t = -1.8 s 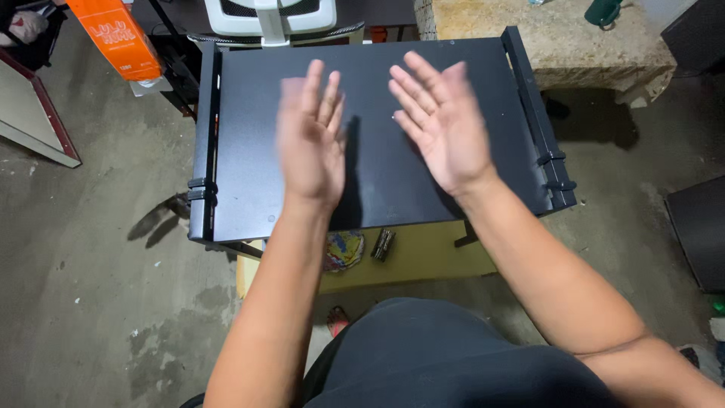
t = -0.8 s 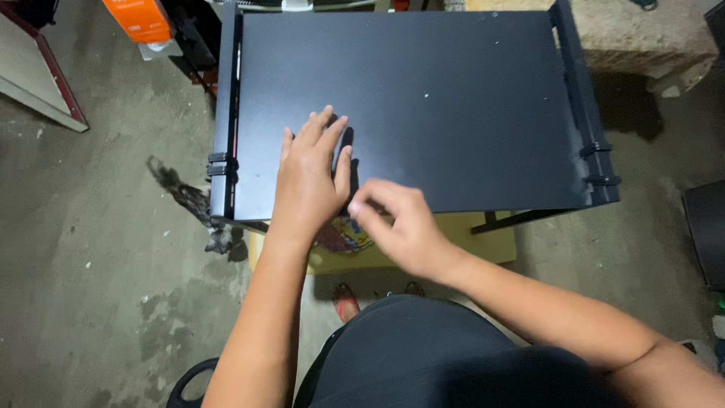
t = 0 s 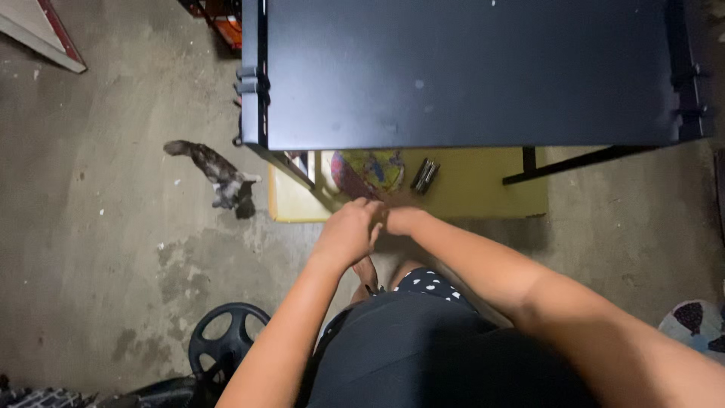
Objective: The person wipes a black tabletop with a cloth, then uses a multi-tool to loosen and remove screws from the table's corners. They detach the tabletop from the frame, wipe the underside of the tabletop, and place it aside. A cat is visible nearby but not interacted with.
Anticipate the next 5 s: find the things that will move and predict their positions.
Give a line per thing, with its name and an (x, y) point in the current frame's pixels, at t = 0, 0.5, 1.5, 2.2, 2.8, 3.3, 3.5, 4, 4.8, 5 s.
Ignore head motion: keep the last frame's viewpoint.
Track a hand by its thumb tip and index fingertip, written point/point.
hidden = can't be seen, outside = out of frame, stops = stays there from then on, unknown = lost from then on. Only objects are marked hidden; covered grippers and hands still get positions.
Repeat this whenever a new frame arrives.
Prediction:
round multicolored cloth: (367, 171) (365, 175) (704, 8) outside (387, 66) (400, 55) (399, 110) (483, 16) (366, 29) (432, 84)
left hand: (377, 228)/(380, 206) (387, 238)/(374, 204) outside outside outside outside outside outside outside outside
right hand: (385, 229)/(379, 223) (371, 220)/(367, 198) (711, 17)/(694, 15) outside (357, 115)/(350, 81) (374, 104)/(378, 67) (382, 160)/(367, 131) (441, 59)/(457, 26) (335, 87)/(315, 40) (405, 140)/(408, 109)

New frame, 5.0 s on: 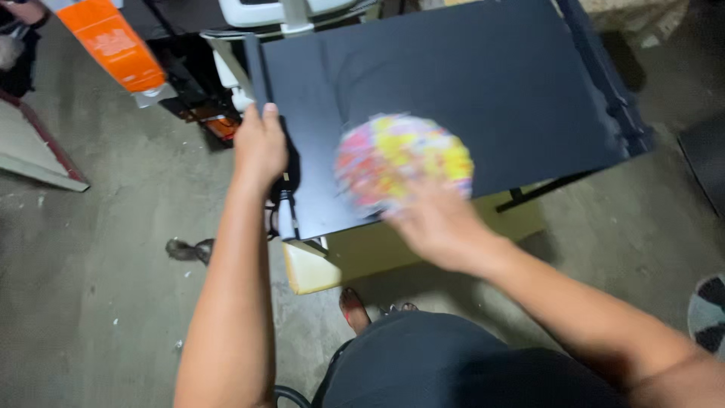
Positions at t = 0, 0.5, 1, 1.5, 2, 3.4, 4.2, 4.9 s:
round multicolored cloth: (403, 164) (549, 125) (555, 97) (430, 32) (508, 18) (499, 18) (547, 1) outside
left hand: (269, 107)/(260, 105) (335, 103)/(296, 59) (492, 142)/(471, 100) (493, 147)/(474, 104) (494, 146)/(475, 103) (497, 124)/(458, 80) (578, 91)/(547, 43) (576, 91)/(544, 40)
right hand: (394, 216)/(389, 190) (509, 159)/(504, 128) (518, 128)/(515, 92) (421, 52)/(427, 31) (485, 31)/(496, 9) (502, 15)/outside (567, 8)/(562, 1) outside

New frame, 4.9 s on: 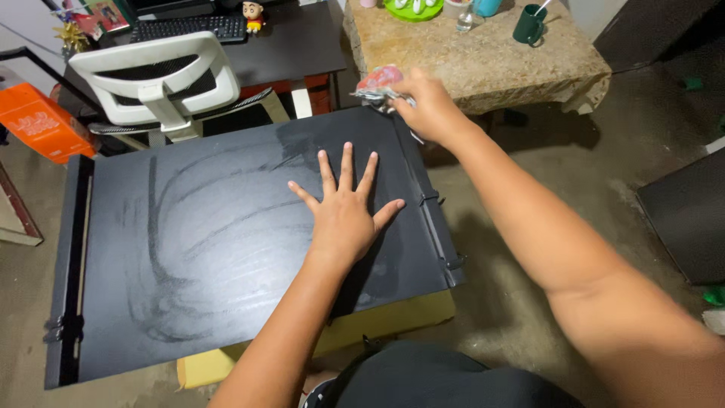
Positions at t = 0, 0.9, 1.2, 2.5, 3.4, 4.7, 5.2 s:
round multicolored cloth: (386, 93) (224, 197) (146, 289) (226, 335) stops
left hand: (402, 206)/(369, 155) (155, 262)/(131, 223) (21, 319)/(18, 286) (6, 387)/(4, 375) (59, 315)/(60, 310) (94, 309)/(104, 303) (70, 317)/(96, 327)
right hand: (395, 105)/(393, 91) (200, 217)/(179, 203) (129, 331)/(104, 312) outside (46, 315)/(57, 305) (74, 310)/(72, 299) (76, 328)/(76, 315)

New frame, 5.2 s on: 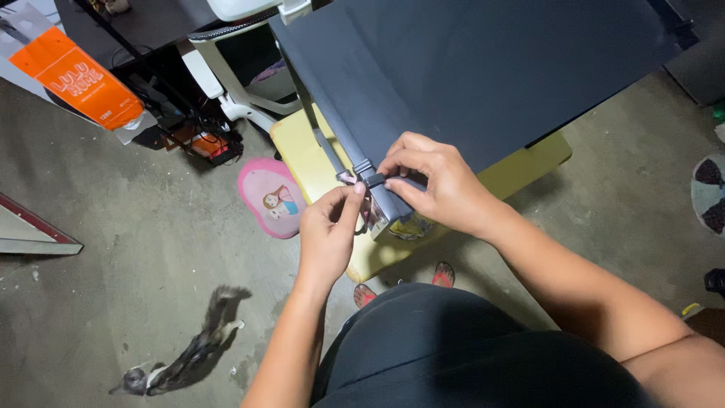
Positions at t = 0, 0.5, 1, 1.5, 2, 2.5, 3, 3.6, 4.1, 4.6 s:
black clip-on holder with rings: (368, 192) (370, 195) (326, 199) (333, 199) (328, 190) (319, 168) (315, 194) (591, 246) (533, 172) (502, 159)
black clip-on hook: (362, 167) (362, 167) (362, 167) (358, 167) (359, 163) (369, 159) (383, 150) (556, 195) (545, 166) (508, 168)
left hand: (359, 186)/(369, 200) (390, 191)/(369, 211) (320, 183)/(332, 195) (347, 190)/(342, 193) (338, 180)/(340, 181) (358, 175)/(326, 190) (340, 181)/(331, 202) (628, 261)/(584, 265) (542, 172)/(527, 179) (510, 157)/(499, 159)
right hand: (388, 184)/(384, 171) (392, 188)/(386, 174) (377, 170)/(371, 152) (363, 166)/(360, 154) (366, 163)/(365, 152) (377, 164)/(370, 151) (397, 165)/(388, 162) (584, 205)/(563, 209) (556, 176)/(546, 172) (516, 185)/(513, 169)

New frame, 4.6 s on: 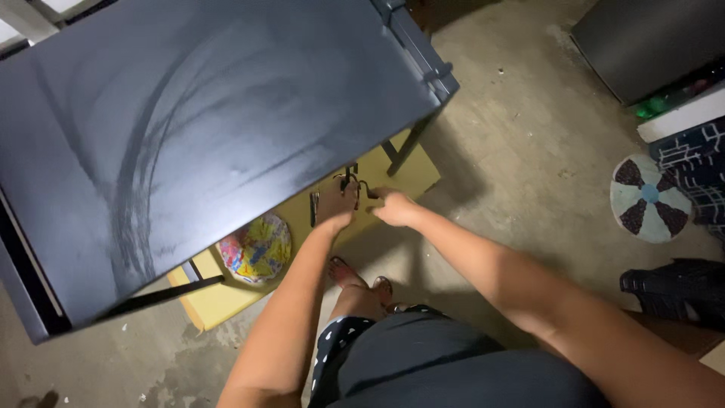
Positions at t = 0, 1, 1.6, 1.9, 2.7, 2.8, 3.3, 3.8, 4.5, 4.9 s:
black clip-on holder with rings: (349, 185) hidden hidden hidden hidden hidden hidden (347, 165) stops
black clip-on hook: (437, 73) (437, 73) (448, 60) (448, 57) (413, 11) (414, 13) (437, 18) (366, 192) hidden hidden
black clip-on hook: (395, 7) (395, 7) (395, 7) (395, 7) (406, 14) (405, 16) outside (378, 182) hidden hidden
left hand: (350, 185)/(348, 184) (410, 174)/(407, 178) (472, 52)/(452, 50) (462, 54)/(447, 56) (433, 8)/(421, 27) (437, 15)/(423, 28) (454, 1)/(445, 11) (377, 184)/(373, 195) (354, 194)/(349, 190) (333, 210)/(321, 225)
right hand: (369, 211)/(372, 192) (424, 196)/(420, 197) (447, 53)/(444, 79) (442, 50)/(462, 66) outside/(415, 33) (399, 0)/(417, 30) outside (395, 188)/(385, 188) (351, 178)/(352, 192) (351, 182)/(337, 176)

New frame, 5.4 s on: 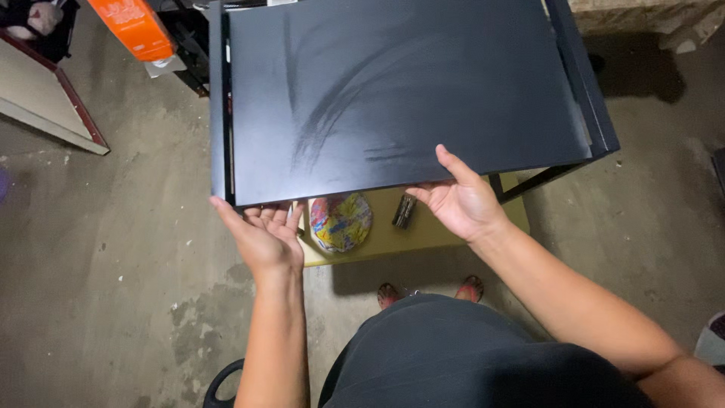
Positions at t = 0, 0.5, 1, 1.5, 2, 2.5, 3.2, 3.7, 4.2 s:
left hand: (217, 201)/(262, 181) (207, 196)/(259, 185) (209, 198)/(264, 192) (209, 200)/(265, 192) (346, 180)/(372, 179) (554, 145)/(559, 171) (527, 161)/(517, 163) (412, 220)/(395, 210) (408, 227)/(399, 213)
right hand: (441, 148)/(416, 145) (436, 145)/(414, 149) (434, 147)/(417, 150) (435, 148)/(417, 150) (480, 181)/(474, 184) (601, 144)/(598, 139) (562, 167)/(553, 163) (472, 223)/(466, 231) (460, 247)/(456, 248)

